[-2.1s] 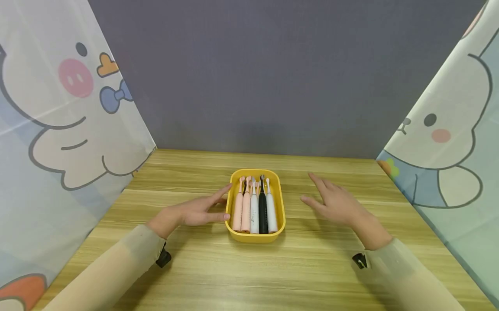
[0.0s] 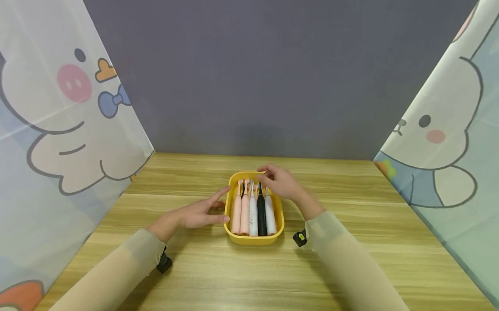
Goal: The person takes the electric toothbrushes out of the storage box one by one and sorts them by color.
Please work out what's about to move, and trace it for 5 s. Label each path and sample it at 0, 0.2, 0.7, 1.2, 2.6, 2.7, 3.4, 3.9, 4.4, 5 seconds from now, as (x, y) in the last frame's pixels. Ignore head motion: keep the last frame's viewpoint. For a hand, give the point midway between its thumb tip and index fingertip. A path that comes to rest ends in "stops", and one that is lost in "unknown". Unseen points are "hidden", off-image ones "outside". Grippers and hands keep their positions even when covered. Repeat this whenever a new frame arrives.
right hand: (257, 175) (251, 179) (249, 188) (248, 193) (245, 193) (245, 193) (246, 184) (250, 183) (250, 183) (254, 185)

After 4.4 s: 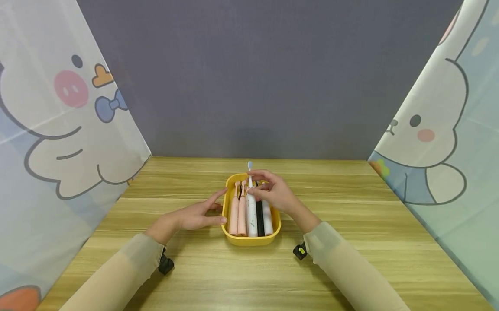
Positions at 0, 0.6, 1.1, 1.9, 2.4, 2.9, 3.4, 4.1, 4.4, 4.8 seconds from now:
white electric toothbrush with blue bristles: (252, 204) (251, 203) (252, 203) (252, 203) (254, 200) (258, 190) (266, 180) (279, 168) (286, 167) (293, 166)
right hand: (247, 184) (251, 186) (249, 191) (250, 200) (252, 197) (257, 189) (265, 178) (279, 168) (287, 166) (293, 165)

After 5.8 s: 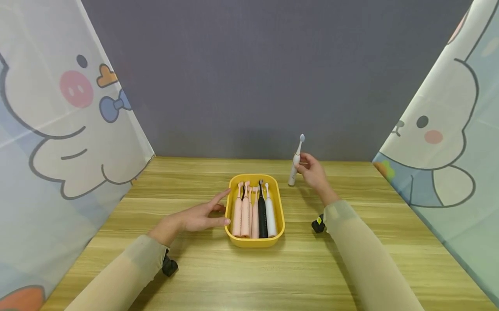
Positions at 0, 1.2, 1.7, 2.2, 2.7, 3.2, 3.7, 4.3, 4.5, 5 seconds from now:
right hand: (297, 160) (296, 162) (297, 163) (299, 164) (305, 165) (308, 169) (300, 177) (285, 179) (277, 180) (255, 183)

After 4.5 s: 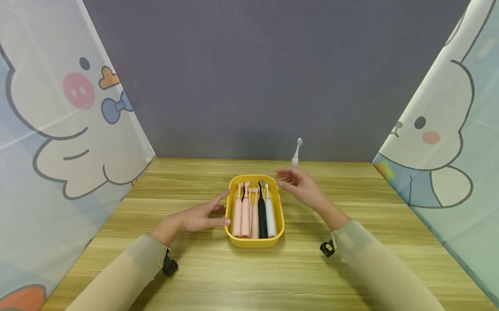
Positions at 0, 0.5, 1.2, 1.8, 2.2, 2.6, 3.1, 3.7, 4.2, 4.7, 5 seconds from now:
right hand: (277, 180) (255, 183) (243, 185) (243, 193) (240, 199) (238, 202) (237, 202) (239, 196) (241, 194) (243, 193) (247, 192)

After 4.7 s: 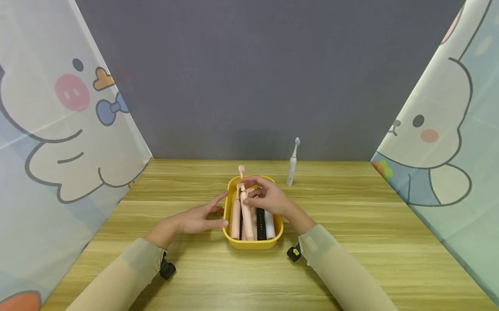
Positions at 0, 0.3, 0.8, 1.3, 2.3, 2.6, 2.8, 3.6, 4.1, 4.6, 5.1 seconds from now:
pink electric toothbrush: (246, 206) (247, 206) (249, 206) (248, 205) (286, 174) (301, 173) (308, 174) (330, 170) (330, 165) (328, 162) (331, 161)
right hand: (241, 194) (246, 193) (247, 200) (247, 206) (286, 176) (301, 174) (309, 175) (332, 169) (334, 164) (331, 160) (336, 159)

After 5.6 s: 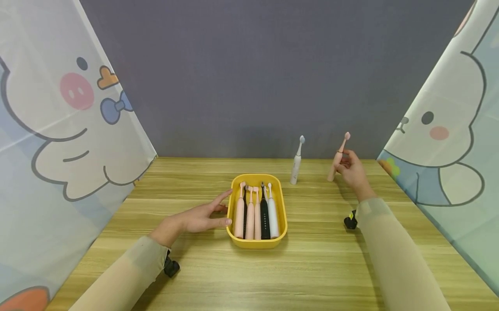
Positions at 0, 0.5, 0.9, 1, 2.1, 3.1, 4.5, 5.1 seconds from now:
right hand: (341, 157) (341, 159) (341, 159) (342, 159) (342, 162) (352, 171) (278, 178) (248, 183)

